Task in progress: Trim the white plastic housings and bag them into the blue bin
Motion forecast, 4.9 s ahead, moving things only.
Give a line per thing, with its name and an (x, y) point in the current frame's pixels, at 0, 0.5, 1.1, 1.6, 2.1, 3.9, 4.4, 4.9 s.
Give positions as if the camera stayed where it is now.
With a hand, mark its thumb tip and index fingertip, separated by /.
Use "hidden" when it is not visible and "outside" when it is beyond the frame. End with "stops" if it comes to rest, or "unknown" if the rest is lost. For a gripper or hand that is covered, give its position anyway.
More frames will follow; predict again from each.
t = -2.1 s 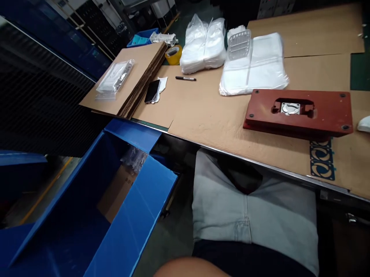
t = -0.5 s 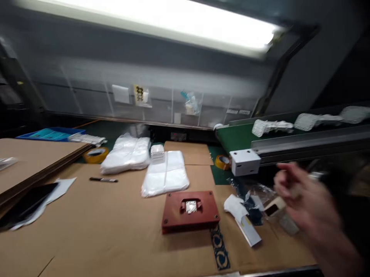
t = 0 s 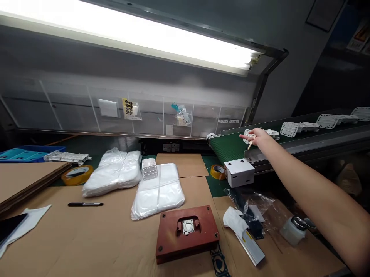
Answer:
white plastic housing: (260, 136) (210, 179) outside outside outside hidden hidden outside
beige utility knife: hidden (264, 253) outside outside outside outside outside outside
right hand: (250, 124)/(248, 129) (239, 215)/(234, 201) outside outside outside outside outside outside

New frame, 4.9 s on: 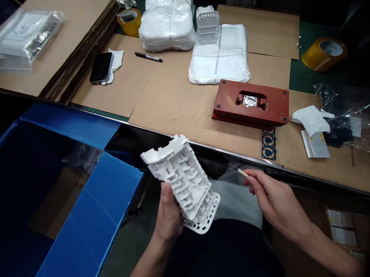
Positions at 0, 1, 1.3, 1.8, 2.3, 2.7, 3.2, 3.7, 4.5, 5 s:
white plastic housing: (182, 183) (213, 195) (215, 196) (216, 197) (199, 183) (197, 176) (194, 187) (172, 166) (170, 170) (172, 171)
beige utility knife: (245, 175) (226, 189) (228, 190) (231, 188) (245, 167) (237, 176) (241, 190) (248, 190) (240, 189) (237, 189)
left hand: (163, 179)/(187, 162) (198, 169)/(224, 172) (201, 171)/(229, 175) (201, 170)/(229, 176) (180, 171)/(203, 165) (180, 165)/(205, 160) (193, 173)/(193, 167) (191, 170)/(166, 152) (191, 171)/(164, 153) (191, 175)/(165, 156)
right hand: (249, 181)/(242, 176) (228, 273)/(200, 239) (230, 274)/(203, 237) (225, 265)/(209, 233) (237, 182)/(221, 175) (234, 173)/(228, 160) (235, 179)/(229, 167) (235, 187)/(231, 169) (224, 192)/(226, 170) (225, 191)/(225, 173)

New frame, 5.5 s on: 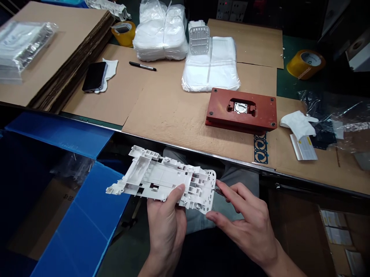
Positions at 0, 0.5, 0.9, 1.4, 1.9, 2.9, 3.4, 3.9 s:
white plastic housing: (164, 179) (161, 180) (172, 181) (205, 224) (208, 234) (212, 226) (223, 211) (234, 197)
beige utility knife: (227, 197) (225, 202) (242, 182) (259, 172) (257, 170) (229, 190) (326, 153) (338, 159)
left hand: (184, 182)/(158, 164) (185, 182)/(158, 164) (173, 180)/(163, 162) (183, 187)/(222, 207) (179, 191)/(228, 216) (198, 205)/(217, 200) unknown
right hand: (211, 212)/(216, 182) (213, 209)/(215, 188) (239, 183)/(233, 171) (239, 186)/(227, 169) (233, 206)/(219, 185) (220, 201)/(220, 192) (318, 150)/(319, 147) (325, 154)/(329, 155)

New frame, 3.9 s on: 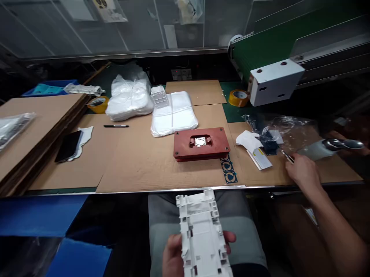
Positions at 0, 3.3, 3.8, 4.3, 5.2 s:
white plastic housing: (202, 235) hidden hidden (220, 233) (205, 263)
beige utility knife: (290, 159) hidden hidden (324, 252) (229, 237)
metal plate with yellow strips: hidden hidden outside (289, 233) (202, 246)
right hand: (280, 158)/(284, 158) outside (351, 265)/(351, 264) (296, 231)/(290, 233) (206, 248)/(213, 235)

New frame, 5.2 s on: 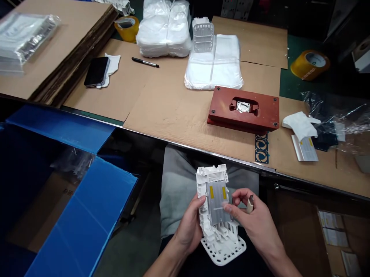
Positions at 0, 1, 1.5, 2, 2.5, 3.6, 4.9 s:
white plastic housing: (219, 215) (224, 225) (218, 219) (216, 235) (217, 233) (215, 232) (199, 195)
beige utility knife: (250, 205) (245, 210) (245, 213) (238, 239) (240, 236) (244, 223) (302, 184)
metal plate with yellow strips: (218, 202) (223, 209) (219, 210) (216, 227) (217, 227) (216, 226) hidden
dark square fan gasket: (262, 156) (262, 156) (262, 156) (262, 156) (262, 156) (262, 156) (272, 155)
left hand: (205, 194)/(212, 184) (210, 198)/(222, 192) (222, 221)/(212, 192) (229, 250)/(207, 202) (228, 250)/(208, 202) (226, 227)/(214, 203) (208, 199)/(198, 190)
right hand: (224, 205)/(229, 198) (232, 218)/(219, 198) (223, 214)/(217, 201) (222, 241)/(215, 219) (222, 238)/(216, 221) (223, 222)/(218, 204) (270, 174)/(271, 161)

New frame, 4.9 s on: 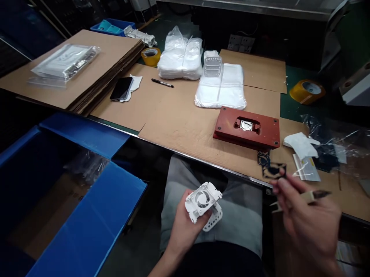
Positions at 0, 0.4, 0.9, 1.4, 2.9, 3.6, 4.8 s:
beige utility knife: (302, 200) (244, 229) (244, 228) (245, 227) (241, 234) (236, 236) (271, 206)
dark square fan gasket: (274, 171) (215, 214) (213, 213) (213, 213) (214, 210) (216, 212) (202, 194)
left hand: (213, 209)/(203, 200) (215, 214)/(205, 206) (215, 214)/(205, 209) (216, 213)/(205, 210) (209, 210)/(202, 207) (208, 211)/(203, 210) (210, 205)/(204, 196)
right hand: (272, 189)/(273, 177) (226, 216)/(229, 189) (224, 215)/(225, 194) (224, 212)/(229, 190) (223, 216)/(221, 224) (216, 219)/(219, 228) (250, 196)/(247, 188)

